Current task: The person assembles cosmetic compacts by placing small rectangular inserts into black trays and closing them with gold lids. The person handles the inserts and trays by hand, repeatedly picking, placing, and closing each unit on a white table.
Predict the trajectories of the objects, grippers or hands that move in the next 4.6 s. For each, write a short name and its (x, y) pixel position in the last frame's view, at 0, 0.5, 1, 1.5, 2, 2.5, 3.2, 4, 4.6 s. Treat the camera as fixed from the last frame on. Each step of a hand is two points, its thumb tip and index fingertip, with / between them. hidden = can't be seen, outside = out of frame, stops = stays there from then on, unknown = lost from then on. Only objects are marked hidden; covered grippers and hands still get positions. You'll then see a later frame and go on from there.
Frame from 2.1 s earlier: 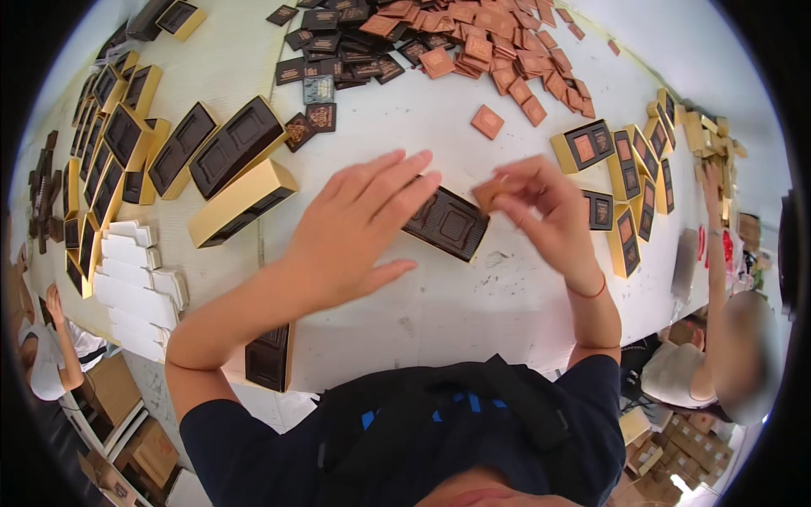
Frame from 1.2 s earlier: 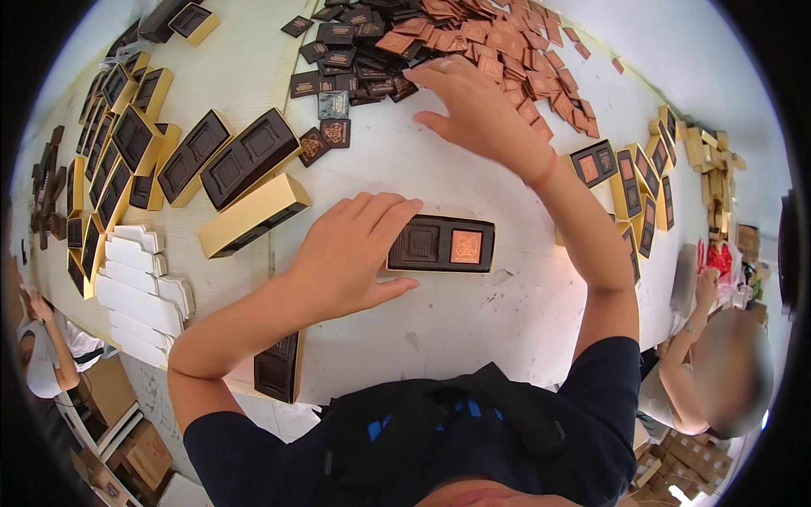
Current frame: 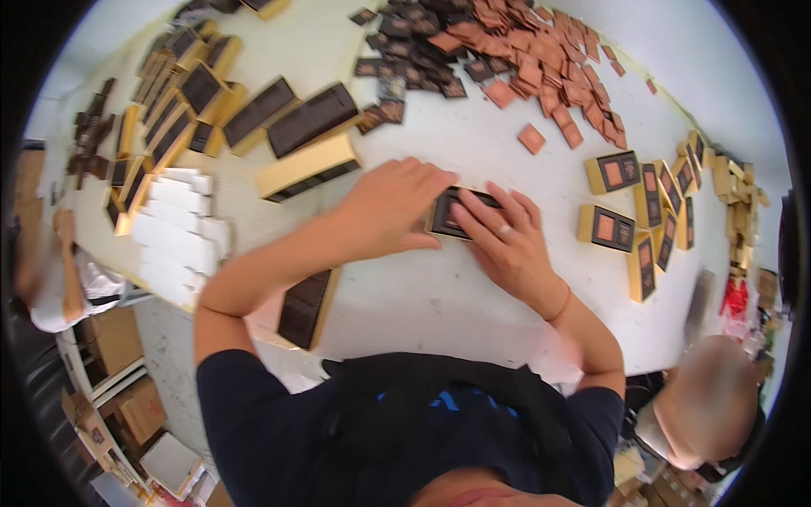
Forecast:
gold box with black tray: (466, 214) (610, 215) stops
gold box with black tray: (307, 308) (337, 299) (469, 211) (467, 210) (473, 216) (472, 222) (474, 221) (475, 219) (614, 212)
copper square insert: (582, 210) (637, 195) stops
dark brown square insert: (452, 212) (543, 190) (621, 175) stops
copper square insert: (531, 138) (531, 138) (499, 207) (486, 208) (495, 217) (494, 224) (497, 222) (576, 221) (626, 222)
dark brown square insert: hidden hidden hidden hidden hidden (459, 82) (474, 174) (457, 219) (611, 203)
left hand: (435, 244)/(452, 182) (343, 319)/(326, 267) (443, 239)/(458, 177) (439, 235)/(458, 186) (449, 242)/(463, 186) (446, 242)/(455, 199) (446, 242)/(455, 194) (445, 244)/(458, 194) (306, 204)/(296, 166)
right hand: (480, 246)/(465, 212) (544, 173)/(553, 146) (519, 212)/(510, 199) (488, 248)/(497, 217) (456, 127)/(468, 115) (443, 100)/(448, 72) (475, 170)/(469, 151) (463, 252)/(454, 213) (543, 187)/(547, 150)

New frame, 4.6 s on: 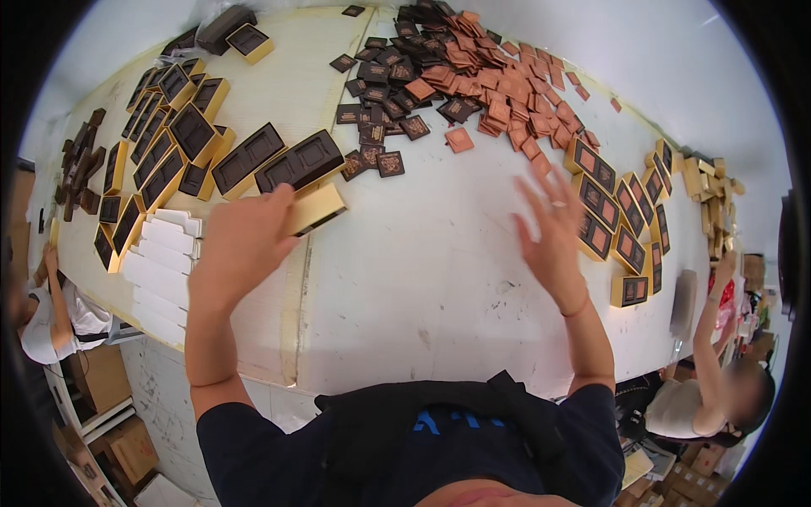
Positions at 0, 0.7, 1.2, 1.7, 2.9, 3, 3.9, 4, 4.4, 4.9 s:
gold box with black tray: (304, 212) (406, 239) (413, 239) (432, 241) (432, 242) (434, 242) (549, 234) stops
dark brown square insert: hidden (400, 232) (402, 244) (415, 242) (413, 243) (416, 243) (550, 219) stops
copper square insert: (459, 139) (459, 139) (459, 139) (470, 139) (451, 239) (452, 239) (557, 251) stops
left hand: (296, 246)/(285, 209) (386, 274)/(390, 204) (390, 272)/(403, 231) (396, 272)/(407, 244) (394, 274)/(397, 243) (396, 274)/(399, 244) (394, 172)/(373, 109) unknown
right hand: (519, 217)/(520, 182) (418, 235)/(409, 213) (428, 241)/(425, 240) (479, 136)/(473, 133) (467, 271)/(482, 252) (461, 273)/(457, 244) (541, 108)/(546, 103) (527, 101)/(535, 103) (565, 174)/(566, 145) (596, 122)/(596, 125)

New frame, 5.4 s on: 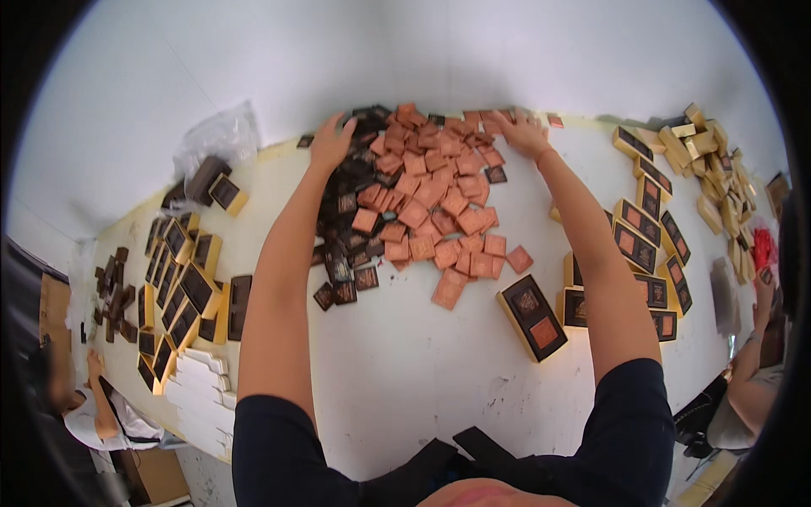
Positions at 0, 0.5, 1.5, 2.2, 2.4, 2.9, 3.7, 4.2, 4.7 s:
gold box with black tray: (274, 322) (274, 322) (267, 334) (426, 437) (426, 434) (441, 427) (441, 417) stops
copper square insert: (555, 120) (555, 120) (475, 179) (417, 442) (412, 441) (423, 428) (420, 421) stops
dark brown square insert: hidden (398, 312) (398, 312) (398, 312) (398, 312) (398, 312) (429, 320) (469, 407) (455, 420)
pile of copper and dark inserts: (416, 196) (392, 215) (381, 237) stops
left hand: (347, 122)/(335, 112) (339, 153)/(334, 142) (295, 333)/(277, 316) (427, 436)/(426, 398) (429, 437)/(424, 392) (437, 440)/(434, 400) (442, 432)/(430, 401) (435, 431)/(427, 399) (435, 433)/(427, 405)
right hand: (491, 117)/(513, 108) (429, 122)/(427, 121) (489, 175)/(486, 168) (434, 426)/(420, 418) (429, 428)/(411, 424) (467, 438)/(456, 402) (428, 332)/(421, 309) (469, 404)/(457, 391) (465, 414)/(471, 408)

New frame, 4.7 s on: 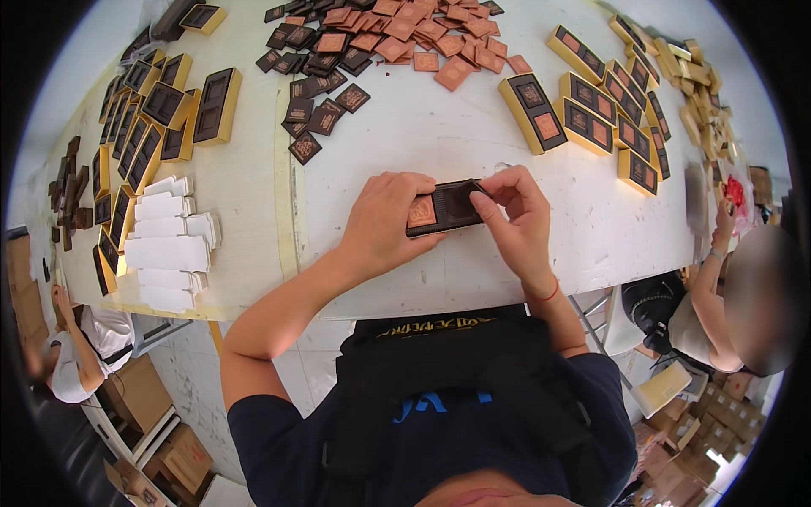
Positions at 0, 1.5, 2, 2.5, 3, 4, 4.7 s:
gold box with black tray: (445, 208) (548, 102) stops
gold box with black tray: (217, 106) (429, 182) (430, 183) (434, 190) (435, 189) (483, 166) (558, 145)
gold box with black tray: (165, 104) (165, 104) (165, 104) (165, 104) (165, 104) (165, 104) (205, 81)
copper square insert: (422, 212) (540, 98) stops
dark brown square insert: (464, 200) (567, 110) stops
copper square insert: hidden (448, 75) (415, 173) (419, 194) (418, 192) (471, 162) (551, 142)
dark brown square insert: hidden hidden hidden hidden (407, 109) (503, 172) (576, 151)
dark brown square insert: hidden hidden hidden hidden hidden (332, 113) (357, 110)
left hand: (432, 234)/(429, 190) (402, 211)/(412, 148) (405, 210)/(402, 159) (422, 211)/(399, 174) (415, 225)/(411, 168) (222, 115)/(187, 108) (220, 106)/(184, 98)
right hand: (473, 197)/(479, 190) (454, 80)/(461, 70) (428, 169)/(420, 162) (420, 161)/(415, 152) (416, 113)/(420, 100) (507, 195)/(508, 178) (359, 112)/(353, 106)

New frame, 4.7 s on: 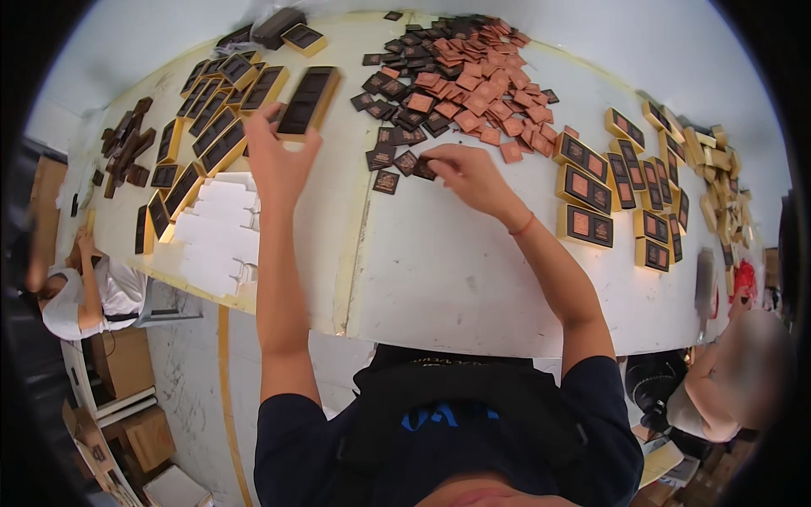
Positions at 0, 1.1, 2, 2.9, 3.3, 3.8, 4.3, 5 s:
gold box with black tray: (308, 101) (473, 226) (472, 228) (475, 237) (474, 236) (563, 188) stops
gold box with black tray: (264, 89) (264, 89) (264, 89) (264, 89) (264, 89) (270, 129) (466, 218) (453, 219)
dark brown square insert: (427, 167) (458, 228) (456, 226) (461, 233) (461, 230) (556, 184) stops
copper square insert: (511, 152) (511, 152) (493, 223) (492, 234) (493, 232) hidden hidden (554, 180)
copper square insert: hidden hidden hidden (487, 134) (487, 134) (487, 134) (502, 133) (442, 215)
left hand: (315, 128)/(285, 109) (445, 249)/(461, 211) (444, 250)/(457, 203) (454, 262)/(472, 204) (454, 265)/(455, 241) (277, 146)/(239, 120) (438, 252)/(453, 179) (437, 245)/(446, 178)
right hand: (429, 169)/(425, 163) (487, 225)/(483, 217) (503, 220)/(490, 206) (493, 260)/(489, 231) (494, 262)/(495, 231) (560, 200)/(564, 177) (491, 144)/(501, 134) (445, 217)/(445, 208)

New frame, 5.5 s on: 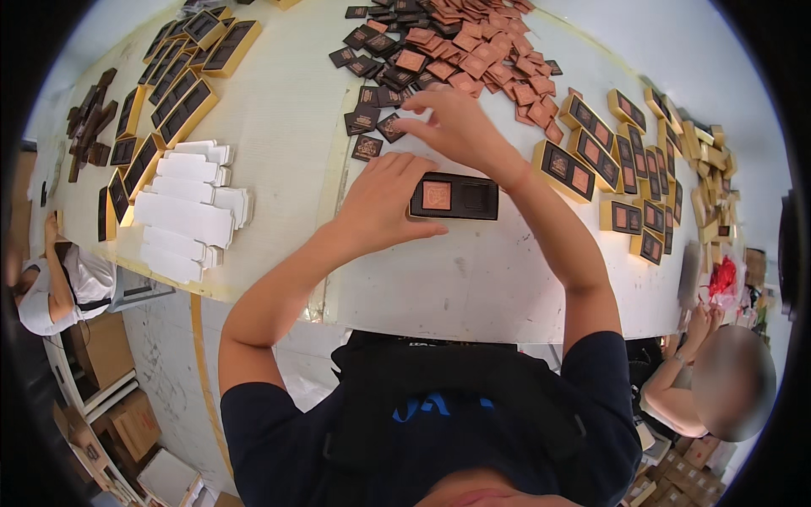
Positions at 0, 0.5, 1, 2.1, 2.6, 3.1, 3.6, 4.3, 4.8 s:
gold box with black tray: (454, 198) (453, 198) (452, 198) (603, 99) stops
gold box with black tray: (186, 112) (186, 112) (186, 112) (188, 113) (324, 126) (393, 141) (426, 170) (440, 174) (432, 182)
dark brown square insert: (392, 127) (405, 128) (482, 190) hidden hidden hidden hidden hidden hidden
dark brown square insert: (366, 148) (366, 148) (366, 148) (366, 148) (436, 161) (440, 162) (408, 172) (410, 181) (406, 187)
copper square insert: hidden hidden hidden hidden hidden hidden hidden (547, 112) (460, 161)
left hand: (436, 226)/(436, 166) (437, 224)/(434, 172) (435, 227)/(432, 173) (249, 112)/(219, 83) (321, 162)/(317, 128) (380, 182)/(379, 118) (419, 197)/(414, 130) (418, 202)/(421, 146) (413, 208)/(414, 164)
right hand: (403, 127)/(413, 115) (401, 132)/(412, 111) (483, 198)/(479, 180) (482, 175)/(488, 146) (436, 174)/(437, 168) (446, 161)/(441, 147) (422, 176)/(418, 174) (535, 110)/(528, 102) (469, 162)/(468, 139)

